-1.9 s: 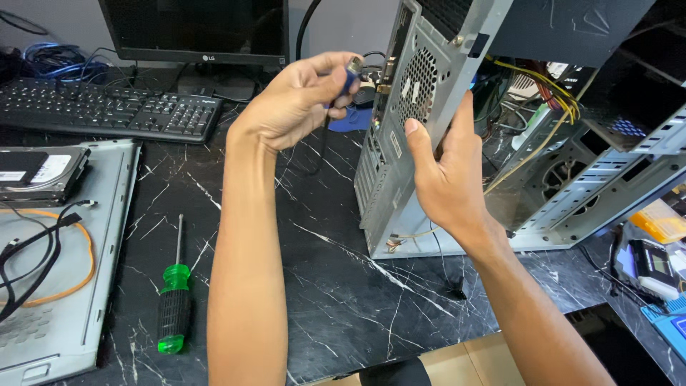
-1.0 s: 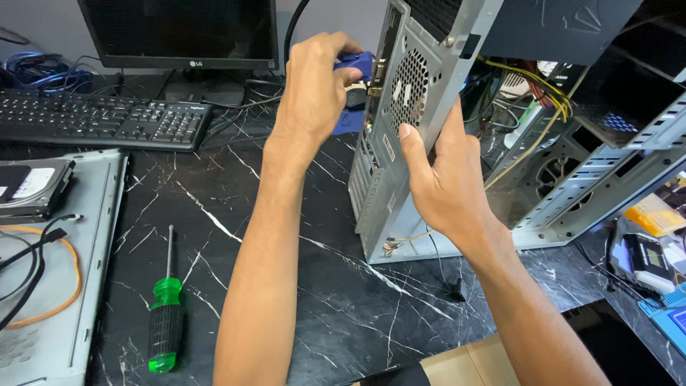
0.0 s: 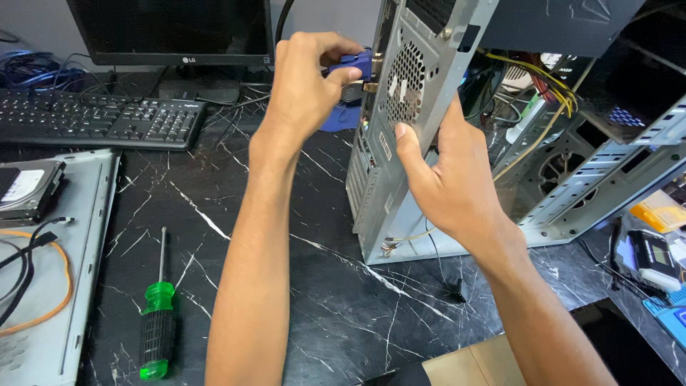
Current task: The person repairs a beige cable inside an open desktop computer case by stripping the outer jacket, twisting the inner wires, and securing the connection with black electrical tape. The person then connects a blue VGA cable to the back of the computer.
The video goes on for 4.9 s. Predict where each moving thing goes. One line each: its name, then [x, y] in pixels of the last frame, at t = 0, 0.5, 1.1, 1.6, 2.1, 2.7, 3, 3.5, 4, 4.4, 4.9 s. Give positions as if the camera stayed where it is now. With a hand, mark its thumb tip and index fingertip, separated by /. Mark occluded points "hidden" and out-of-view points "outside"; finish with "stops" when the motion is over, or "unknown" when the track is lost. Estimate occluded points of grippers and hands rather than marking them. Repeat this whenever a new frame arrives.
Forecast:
black Molex connector on thin black wire: [451, 291] [451, 291] [451, 291] [451, 291] [451, 291] [531, 248] [595, 244] [556, 250] [595, 223] [545, 214] [533, 216]
black Molex power plug with red and yellow wires: hidden hidden [506, 233] [506, 233] [506, 233] [506, 233] [506, 233] [506, 233] [500, 235] [493, 240] [513, 215]
left hand: [362, 72]/[367, 54] [352, 59]/[368, 41] [379, 79]/[382, 48] [363, 68]/[363, 65] [355, 136]/[349, 127] [486, 284]/[471, 257] [477, 255]/[476, 220] [518, 246]/[529, 236] [517, 248]/[522, 237] [489, 250]/[510, 245] [523, 216]/[517, 218]
right hand: [405, 127]/[408, 100] [402, 131]/[416, 154] [405, 133]/[411, 153] [408, 269]/[418, 210] [469, 298]/[481, 265] [548, 255]/[564, 249] [620, 245]/[649, 246] [578, 252]/[609, 252] [616, 228]/[669, 227] [577, 228]/[589, 206] [563, 226]/[566, 210]

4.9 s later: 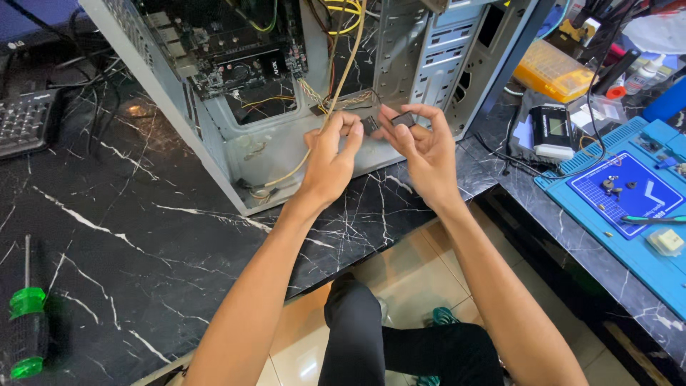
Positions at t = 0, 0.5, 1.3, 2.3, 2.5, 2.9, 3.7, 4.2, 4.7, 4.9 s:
black Molex connector on thin black wire: [403, 120] [399, 122] [394, 117] [377, 130] [374, 132] [370, 137] [366, 132] [366, 132] [362, 134] [365, 122]
black Molex power plug with red and yellow wires: [370, 125] [376, 130] [370, 136] [368, 134] [366, 134] [363, 138] [359, 132] [360, 132] [359, 131] [359, 123]
left hand: [361, 124]/[363, 128] [370, 129]/[384, 129] [362, 128]/[375, 137] [364, 139]/[368, 125] [365, 136]/[365, 123] [359, 134]/[367, 134] [350, 131]/[358, 133] [350, 130]/[357, 131] [341, 133]/[357, 130] [354, 122]/[360, 127]
right hand: [396, 125]/[401, 106] [407, 114]/[405, 108] [406, 108]/[391, 105] [381, 123]/[380, 115] [376, 131]/[373, 121] [377, 140]/[376, 128] [366, 136]/[361, 129] [365, 136]/[360, 129] [360, 139]/[356, 134] [366, 127]/[361, 121]

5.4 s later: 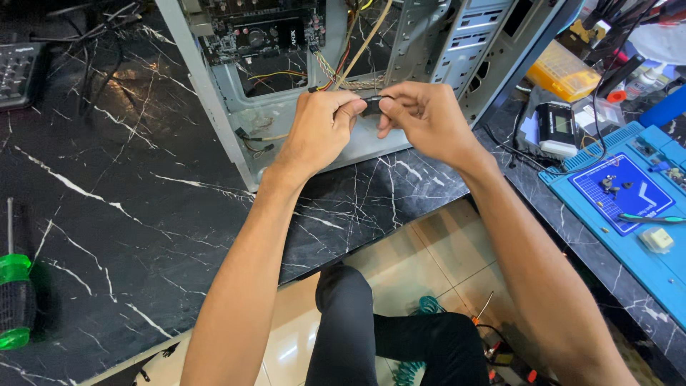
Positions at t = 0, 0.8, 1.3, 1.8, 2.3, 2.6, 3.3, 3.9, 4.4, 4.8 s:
black Molex connector on thin black wire: [377, 103] [376, 107] [374, 110] [375, 113] [373, 114] [371, 115] [371, 121] [369, 124] stops
black Molex power plug with red and yellow wires: [368, 105] [366, 109] [366, 111] [366, 115] [364, 116] [363, 118] [362, 123] [360, 126] stops
left hand: [360, 98]/[361, 123] [358, 100]/[354, 128] [361, 102]/[354, 131] [361, 108]/[360, 128] [364, 108]/[357, 129] [362, 110]/[356, 128] [361, 114]/[358, 132] [355, 120]/[354, 143] stops
right hand: [382, 103]/[373, 99] [382, 106]/[374, 99] [379, 108]/[371, 102] [379, 112]/[371, 108] [379, 113]/[369, 106] [376, 115]/[364, 108] [374, 121]/[367, 113] [367, 123]/[361, 119] stops

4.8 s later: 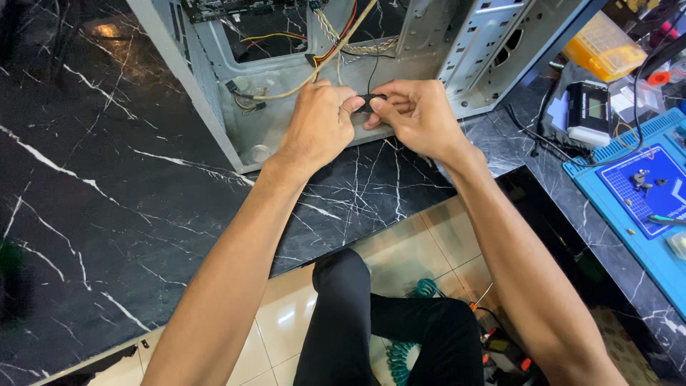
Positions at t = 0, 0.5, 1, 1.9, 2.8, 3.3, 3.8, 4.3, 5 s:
black Molex connector on thin black wire: [371, 103] [371, 101] [388, 65] [354, 37] [336, 67] [338, 71] [338, 74] [343, 79] [345, 85]
black Molex power plug with red and yellow wires: [362, 104] [361, 103] [378, 74] [368, 58] [346, 69] [352, 71] [353, 74] [356, 81] [356, 86]
left hand: [360, 98]/[356, 114] [357, 99]/[347, 116] [372, 70]/[359, 99] [357, 39]/[360, 20] [331, 57]/[347, 73] [328, 63]/[334, 46] [333, 63]/[348, 62] [337, 69]/[349, 72] [340, 75]/[348, 71]
right hand: [370, 103]/[366, 97] [367, 102]/[368, 102] [393, 64]/[409, 51] [363, 73]/[364, 58] [353, 72]/[357, 99] [358, 75]/[366, 102] [363, 75]/[375, 103] [360, 87]/[375, 110] [356, 87]/[367, 111]

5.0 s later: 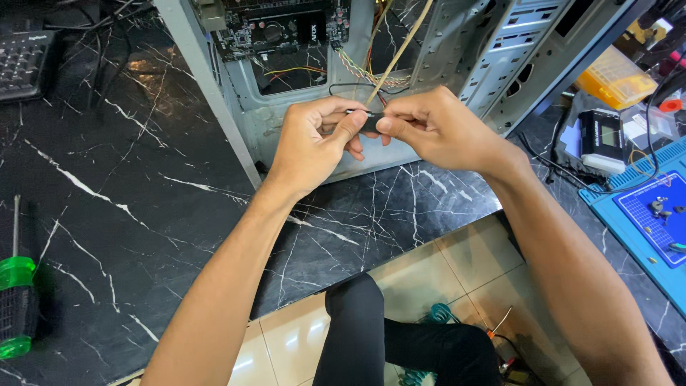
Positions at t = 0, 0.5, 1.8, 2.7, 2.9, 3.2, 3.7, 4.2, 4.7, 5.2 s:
black Molex power plug with red and yellow wires: [377, 122] [375, 120] [370, 120] [368, 117] [368, 116] [379, 111] [409, 121] [407, 125] [389, 129] [386, 127]
left hand: [362, 112]/[369, 108] [363, 113]/[368, 106] [355, 113]/[363, 110] [350, 107]/[356, 100] [350, 106]/[357, 100] [358, 108]/[361, 91] [359, 108]/[375, 106] [363, 107]/[373, 108] [361, 104]/[350, 110] [365, 108]/[356, 107]
right hand: [378, 124]/[388, 146] [375, 121]/[383, 140] [371, 120]/[374, 137] [364, 117]/[363, 130] [368, 115]/[367, 127] [381, 110]/[377, 132] [415, 120]/[394, 142] [411, 125]/[391, 144] [393, 135]/[391, 152] [386, 128]/[388, 148]

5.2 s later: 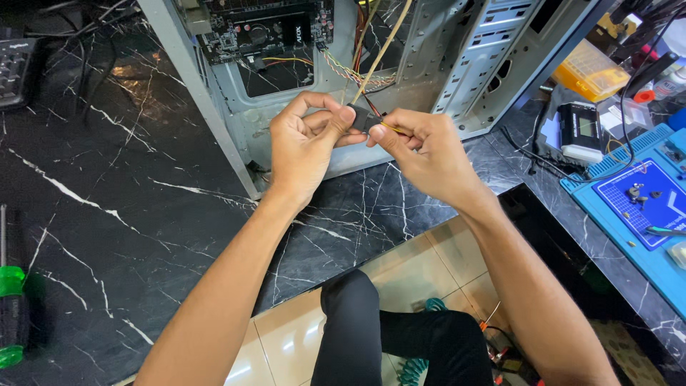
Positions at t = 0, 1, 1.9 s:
black Molex connector on thin black wire: [357, 117] [360, 158] [357, 147]
black Molex power plug with red and yellow wires: [371, 124] [374, 158] [370, 148]
left hand: [350, 107]/[341, 106] [363, 158]/[370, 155] [360, 145]/[369, 149]
right hand: [371, 126]/[374, 145] [375, 163]/[386, 169] [374, 153]/[362, 153]

